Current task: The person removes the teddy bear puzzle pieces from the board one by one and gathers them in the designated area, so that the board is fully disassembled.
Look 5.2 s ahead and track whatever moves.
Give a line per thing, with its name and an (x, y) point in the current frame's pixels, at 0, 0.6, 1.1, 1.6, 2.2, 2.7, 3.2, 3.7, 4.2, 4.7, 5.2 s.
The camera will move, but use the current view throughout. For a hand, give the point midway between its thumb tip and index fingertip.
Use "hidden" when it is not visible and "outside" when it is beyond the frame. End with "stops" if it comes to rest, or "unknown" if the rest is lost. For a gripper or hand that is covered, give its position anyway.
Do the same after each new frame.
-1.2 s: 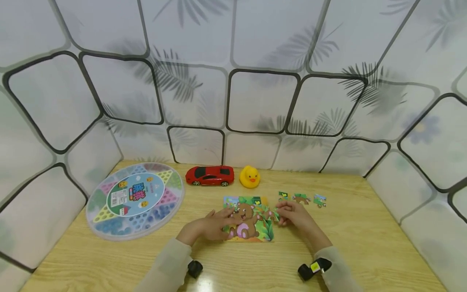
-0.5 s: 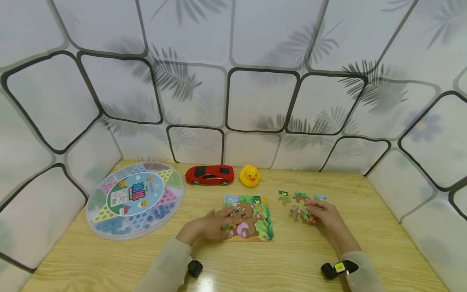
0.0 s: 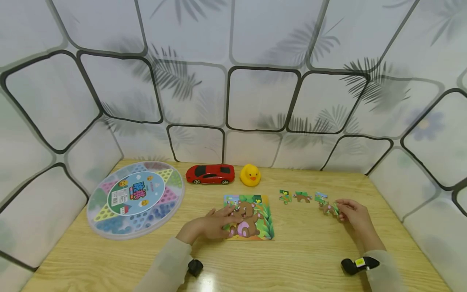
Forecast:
puzzle piece with bear paw and green leaves: (331, 209) (339, 201) stops
right hand: (334, 202) (344, 197) (345, 197) (344, 197) (338, 198) (319, 196) (299, 199) (273, 205) (255, 212) (250, 212) (251, 213)

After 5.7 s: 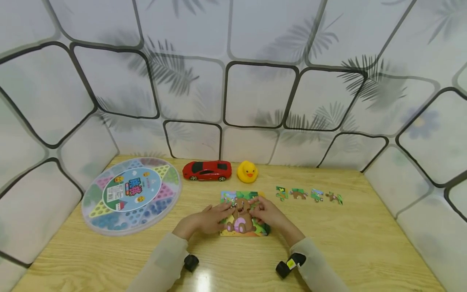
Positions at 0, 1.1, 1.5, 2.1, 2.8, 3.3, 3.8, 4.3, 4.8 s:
brown puzzle piece with bear chest: (244, 209) (245, 209) (247, 210) (250, 211) (258, 212) (274, 210) (288, 211) stops
right hand: (249, 208) (255, 210) (256, 210) (257, 209) (263, 207) (279, 207) (293, 208) (295, 207) (291, 206)

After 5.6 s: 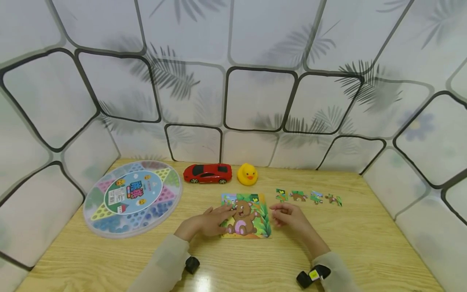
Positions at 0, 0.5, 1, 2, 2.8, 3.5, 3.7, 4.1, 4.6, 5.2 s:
brown and pale green puzzle piece with bear arm: hidden hidden hidden (230, 214) (230, 213) (233, 210) (235, 210) (237, 209) (239, 208) (255, 206)
right hand: (271, 210) (257, 213) (241, 214) (239, 215) (240, 215) (240, 213) (241, 212) (243, 210) (246, 208) (262, 203)

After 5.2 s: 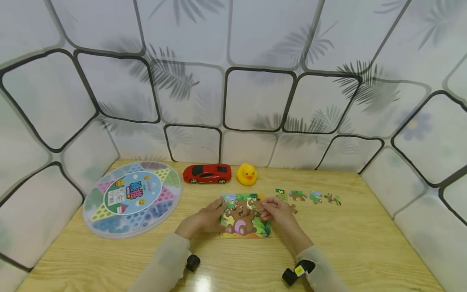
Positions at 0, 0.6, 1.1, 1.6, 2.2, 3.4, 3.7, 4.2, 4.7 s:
brown and pale green puzzle piece with bear arm: (255, 205) (283, 207) (302, 206) (308, 210) stops
right hand: (262, 203) (290, 206) (309, 207) (314, 207) (315, 208) (269, 217) (262, 220) (260, 224) (260, 225)

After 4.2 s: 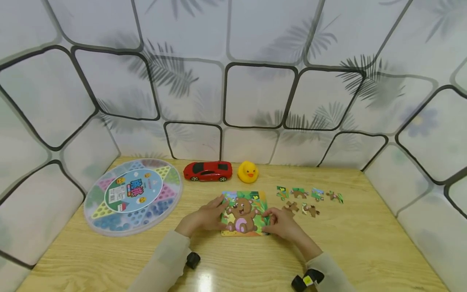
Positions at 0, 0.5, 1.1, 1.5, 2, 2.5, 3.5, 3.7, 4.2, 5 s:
green leafy corner puzzle piece: (262, 225) (262, 225) (262, 225) (262, 225) (261, 225) (262, 224) (265, 224) (272, 221) (308, 216) (331, 212)
left hand: (230, 214) (229, 214) (235, 236) (238, 240) stops
right hand: (261, 222) (261, 223) (261, 223) (261, 223) (263, 223) (265, 219) (268, 217) (277, 216) (312, 212) (332, 208)

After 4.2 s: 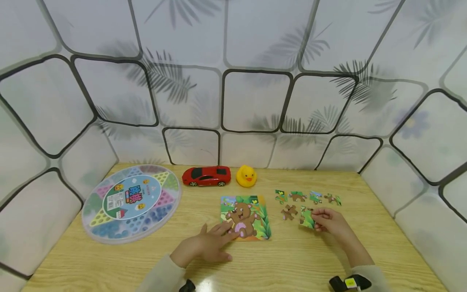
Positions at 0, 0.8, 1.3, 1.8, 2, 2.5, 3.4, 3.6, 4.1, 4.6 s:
green leafy corner puzzle piece: (307, 218) (329, 214) stops
right hand: (311, 215) (330, 210) (335, 209) (333, 205) (324, 207) (291, 211) (243, 225) (242, 227) (247, 227) (246, 227)

